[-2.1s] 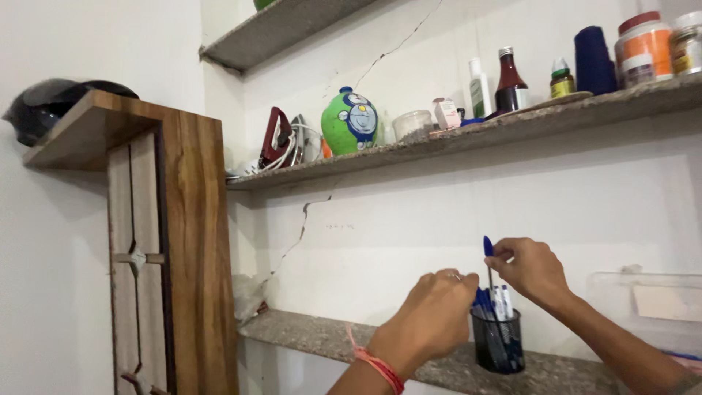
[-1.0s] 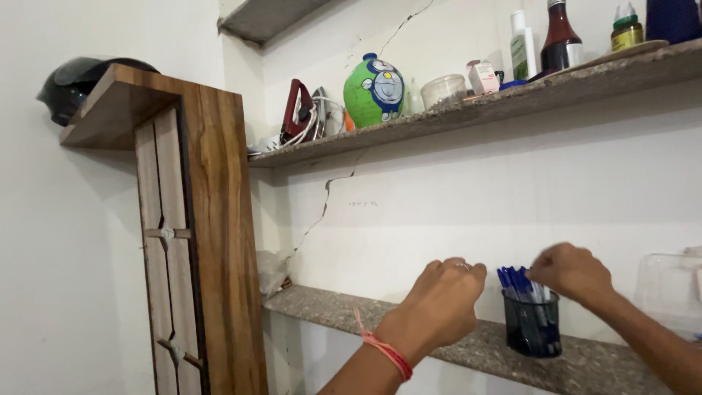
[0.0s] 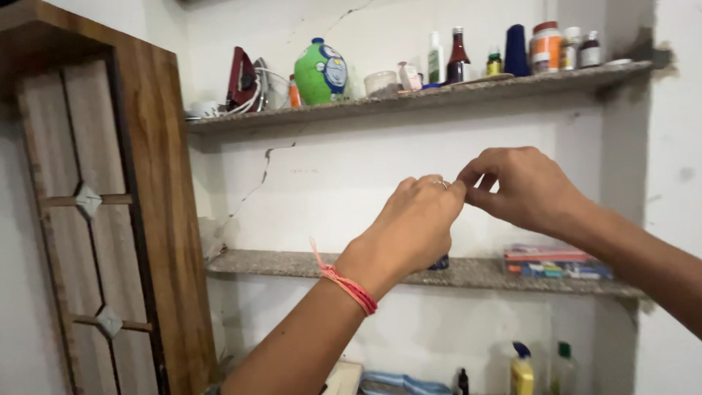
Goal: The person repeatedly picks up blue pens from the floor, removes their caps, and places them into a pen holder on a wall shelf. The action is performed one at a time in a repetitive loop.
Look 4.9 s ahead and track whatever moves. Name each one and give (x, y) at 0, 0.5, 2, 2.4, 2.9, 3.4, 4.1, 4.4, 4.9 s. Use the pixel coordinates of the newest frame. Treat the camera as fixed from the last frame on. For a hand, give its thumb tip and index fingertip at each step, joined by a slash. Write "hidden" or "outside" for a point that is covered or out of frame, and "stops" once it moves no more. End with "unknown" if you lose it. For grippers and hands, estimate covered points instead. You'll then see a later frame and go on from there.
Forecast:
left hand: (434, 217)/(452, 200) (514, 221)/(538, 202) unknown
right hand: (463, 194)/(466, 185) (567, 191)/(559, 181) unknown

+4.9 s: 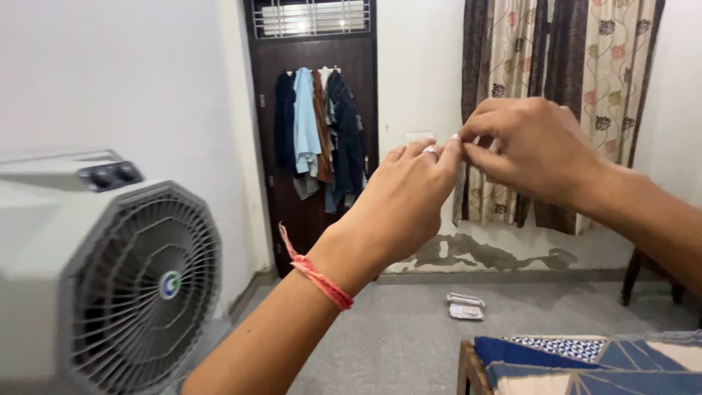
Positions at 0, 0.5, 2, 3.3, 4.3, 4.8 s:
left hand: (423, 189)/(446, 138) (388, 162)/(405, 127) (375, 129)/(384, 112) (461, 157)/(473, 149) (495, 277)/(509, 277) (495, 386)/(503, 392)
right hand: (466, 149)/(470, 144) (423, 137)/(426, 134) (390, 117)/(393, 114) (474, 152)/(479, 153) (507, 279)/(511, 282) (502, 389)/(507, 394)

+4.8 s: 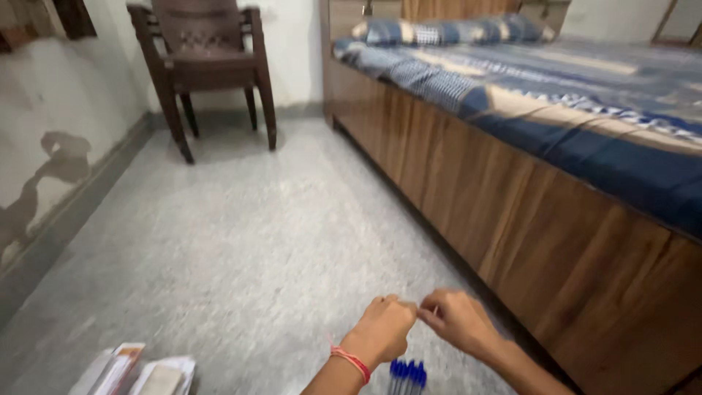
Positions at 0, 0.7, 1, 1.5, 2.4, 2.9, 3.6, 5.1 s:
blue-capped ballpoint pen: hidden hidden hidden (427, 394) outside (427, 328) (421, 305) hidden
left hand: (394, 333)/(406, 321) (384, 344)/(386, 339) (380, 362)/(382, 358) (394, 375)/(397, 370) (401, 374)/(402, 368) (410, 340)/(412, 329) (400, 335)/(413, 301) unknown
right hand: (420, 313)/(426, 311) (446, 353)/(449, 349) (446, 387)/(447, 382) (434, 393)/(440, 390) outside/(460, 390) (427, 324)/(430, 328) (415, 311)/(413, 304) unknown

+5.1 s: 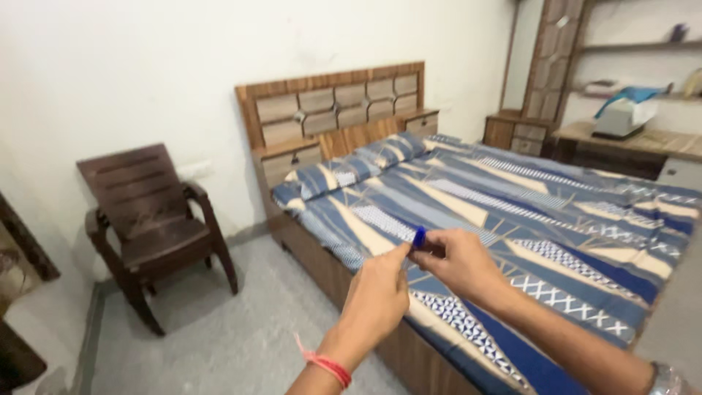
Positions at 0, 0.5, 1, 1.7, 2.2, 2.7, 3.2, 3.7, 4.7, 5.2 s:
blue-capped ballpoint pen: (417, 245) (670, 71) outside outside outside outside outside outside outside outside
left hand: (400, 273)/(407, 243) (662, 105)/(670, 52) outside outside outside outside outside outside outside outside
right hand: (415, 257)/(415, 253) (674, 77)/(663, 74) outside outside outside outside outside outside outside outside

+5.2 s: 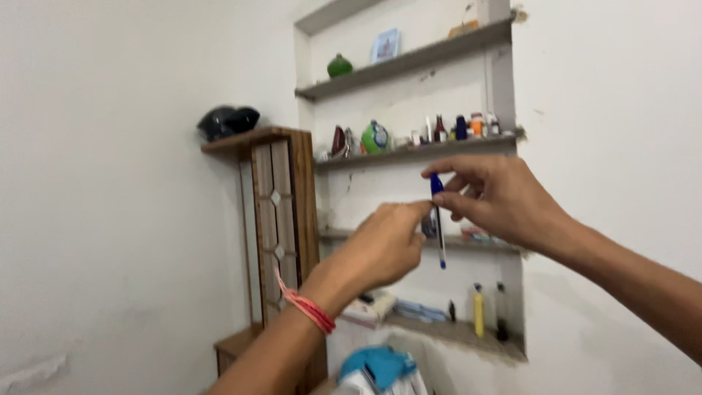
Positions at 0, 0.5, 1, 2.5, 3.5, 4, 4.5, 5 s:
blue-capped ballpoint pen: (439, 221) (394, 216) (385, 210) (419, 246) hidden hidden hidden hidden
left hand: (412, 235)/(428, 206) (371, 229)/(381, 205) (363, 228)/(374, 210) (404, 247)/(399, 245) (386, 230)/(390, 223) (351, 218)/(356, 212) (335, 215)/(339, 206) (318, 216)/(322, 204)
right hand: (436, 195)/(426, 170) (399, 200)/(398, 189) (389, 198)/(390, 187) (418, 238)/(420, 233) (396, 223)/(398, 222) (360, 209)/(363, 209) (342, 205)/(344, 205) (326, 207)/(325, 205)

